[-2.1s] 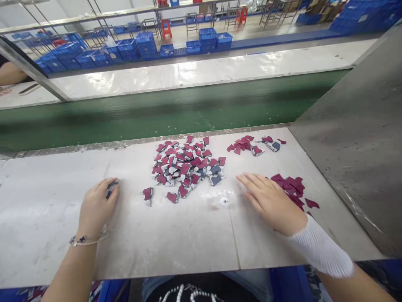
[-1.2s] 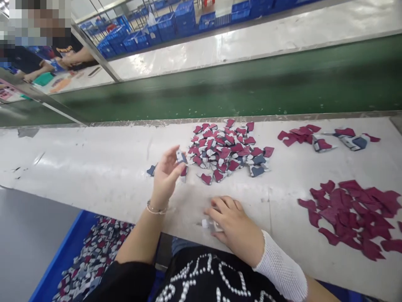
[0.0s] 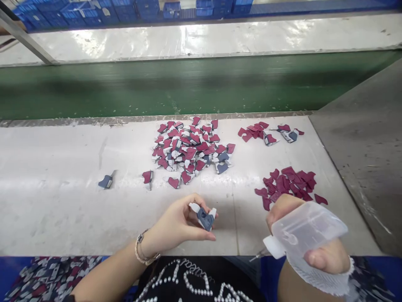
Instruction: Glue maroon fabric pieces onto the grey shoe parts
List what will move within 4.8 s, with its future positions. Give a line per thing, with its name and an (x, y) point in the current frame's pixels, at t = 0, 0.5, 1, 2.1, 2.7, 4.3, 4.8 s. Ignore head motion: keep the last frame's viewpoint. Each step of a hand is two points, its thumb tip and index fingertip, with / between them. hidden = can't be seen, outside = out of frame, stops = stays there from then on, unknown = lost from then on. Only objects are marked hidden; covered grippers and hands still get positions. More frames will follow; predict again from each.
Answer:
clear glue bottle: (307, 231) (257, 221) (258, 224) (236, 221) (236, 225) (242, 232) (255, 230)
grey shoe part: (204, 217) (199, 203) (201, 204) (202, 212) stops
left hand: (215, 240)/(204, 212) (210, 216)/(197, 198) (213, 217)/(201, 201) (212, 237)/(205, 207) (212, 233)/(203, 207) (212, 230)/(203, 205) (213, 228)/(203, 205)
right hand: (310, 260)/(274, 225) (241, 238)/(235, 209) (237, 238)/(230, 207) (210, 222)/(217, 210) (208, 220)/(213, 210) (210, 229)/(217, 218) (219, 229)/(224, 218)

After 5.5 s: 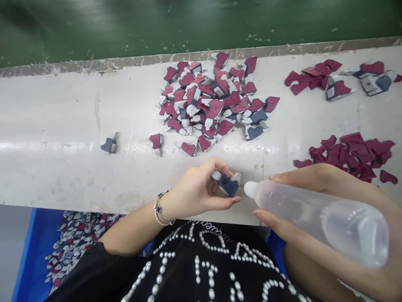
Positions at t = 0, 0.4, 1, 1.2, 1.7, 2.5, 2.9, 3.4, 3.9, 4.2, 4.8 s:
clear glue bottle: (317, 218) (320, 221) outside (324, 178) (245, 158) stops
grey shoe part: (227, 184) (228, 184) (224, 186) (218, 181) (205, 189) (233, 210) (234, 209) (236, 209) (242, 219) (243, 216) (245, 212)
maroon fabric piece: (303, 164) (303, 164) (303, 164) (298, 171) (284, 190) (255, 230) (241, 218) (240, 212) (247, 225) (247, 222) (245, 218)
left hand: (236, 205)/(227, 177) (241, 206)/(227, 178) (237, 207)/(222, 178) (230, 200)/(217, 175) (218, 198)/(195, 183) (240, 216)/(228, 205) (241, 216)/(233, 206) (244, 220)/(238, 207) (246, 233)/(240, 220) (247, 231)/(242, 218) (243, 223)/(242, 204)
right hand: (258, 205)/(269, 193) (274, 213)/(275, 187) outside/(360, 181) (307, 188)/(329, 164) (276, 166)/(276, 151) (262, 234)/(246, 224) (247, 214)/(250, 220) (245, 206)/(254, 210) (253, 215)/(247, 215) (253, 210)/(249, 214) (260, 222)/(242, 207)

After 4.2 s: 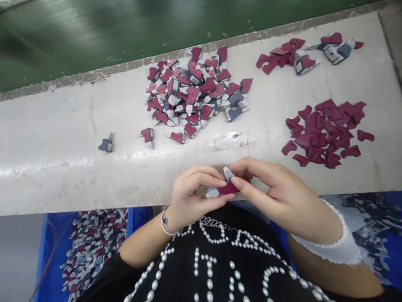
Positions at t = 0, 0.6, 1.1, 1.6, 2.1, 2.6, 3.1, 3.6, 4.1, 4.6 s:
clear glue bottle: (229, 139) (229, 139) (229, 139) (229, 139) (229, 139) (229, 139) (229, 139) (229, 139) (241, 134) (334, 171)
grey shoe part: (224, 185) (225, 181) (225, 188) (224, 191) (224, 192) (222, 191) (222, 194) (201, 168) (188, 147) (188, 147)
grey shoe part: (106, 145) (106, 145) (106, 145) (106, 145) (106, 145) (106, 145) (106, 145) (106, 145) (110, 145) (208, 171)
maroon fabric piece: (227, 189) (226, 186) (227, 194) hidden hidden hidden (221, 201) (204, 170) (188, 146) (188, 146)
left hand: (233, 200)/(223, 186) (229, 193)/(224, 176) (234, 201)/(223, 194) (230, 206)/(231, 193) (226, 198)/(223, 191) (223, 202)/(227, 193) (224, 209)/(223, 196) (206, 176)/(200, 170) (116, 143)/(106, 137) (205, 174)/(205, 165)
right hand: (231, 177)/(231, 183) (239, 187)/(223, 177) (244, 191)/(221, 184) (241, 194)/(220, 190) (233, 195)/(226, 197) (229, 192)/(223, 192) (228, 199)/(219, 193) (231, 178)/(236, 167) (235, 145)/(226, 135) (312, 182)/(301, 159)

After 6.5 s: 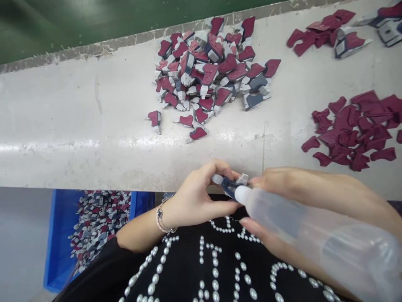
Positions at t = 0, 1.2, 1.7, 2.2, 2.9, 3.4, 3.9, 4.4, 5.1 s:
clear glue bottle: hidden hidden hidden (352, 152) (240, 137) (247, 127) stops
grey shoe part: (230, 185) (230, 185) (233, 187) (215, 181) (227, 173) (222, 159) (233, 172) (242, 163) (240, 177)
maroon fabric piece: (310, 144) (310, 144) (310, 144) (310, 144) (310, 144) (310, 144) (298, 148) (261, 165) (256, 166)
left hand: (244, 209)/(232, 181) (240, 205)/(228, 180) (245, 211)/(233, 181) (230, 200)/(212, 175) (233, 182)/(217, 167) (229, 168)/(213, 158) (237, 182)/(223, 167) (249, 172)/(230, 160) (247, 191)/(232, 170)

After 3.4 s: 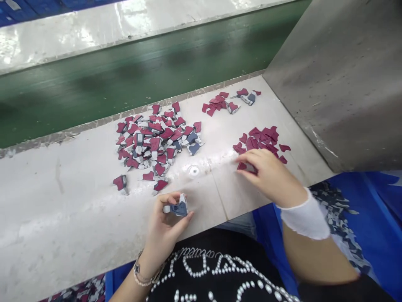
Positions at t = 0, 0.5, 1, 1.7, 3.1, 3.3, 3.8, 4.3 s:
grey shoe part: (178, 207) (189, 213) (188, 206) (190, 219) (190, 208) stops
maroon fabric piece: (242, 166) (233, 175) (210, 199) (203, 204) (194, 212) (193, 209) (194, 212) (195, 211)
left hand: (190, 210)/(176, 205) (199, 220)/(186, 210) (199, 211)/(189, 202) (204, 228)/(187, 214) (196, 216)/(185, 205) (195, 217)/(186, 205) (201, 222)/(192, 208) (200, 222)/(192, 212)
right hand: (234, 170)/(232, 163) (232, 174)/(242, 176) (218, 202)/(214, 207) (204, 206)/(206, 206) (197, 212)/(201, 211) (196, 209)/(201, 208) (196, 209)/(204, 211) (198, 208)/(207, 208)

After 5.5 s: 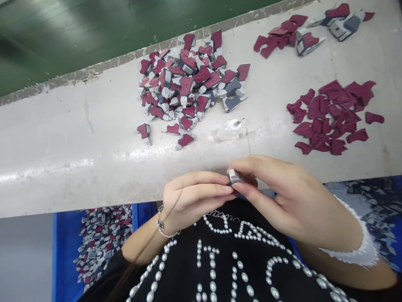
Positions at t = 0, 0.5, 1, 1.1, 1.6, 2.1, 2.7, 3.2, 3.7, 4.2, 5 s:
grey shoe part: (234, 178) (225, 178) (230, 195) (232, 197) (230, 192) (231, 195) (170, 145) hidden hidden hidden hidden
maroon fabric piece: hidden (224, 185) (227, 191) (228, 193) (232, 199) (202, 171) (177, 146) hidden hidden hidden hidden
pile of maroon and grey shoe parts: (188, 82) (188, 82) (188, 82) (188, 82) (188, 82) (188, 82) (188, 82) (185, 96) (165, 97) (179, 95) (137, 120)
left hand: (229, 202)/(234, 189) (231, 192)/(224, 167) (234, 203)/(229, 192) (235, 206)/(228, 197) (234, 209)/(229, 194) (237, 210)/(228, 197) (172, 145)/(165, 154) (211, 145)/(177, 105) (190, 137)/(144, 80) (186, 132)/(156, 87) (135, 140)/(114, 110)
right hand: (235, 182)/(229, 181) (235, 180)/(226, 180) (237, 204)/(235, 202) (238, 204)/(236, 204) (243, 200)/(227, 188) (238, 200)/(232, 196) (239, 141)/(239, 116) unknown

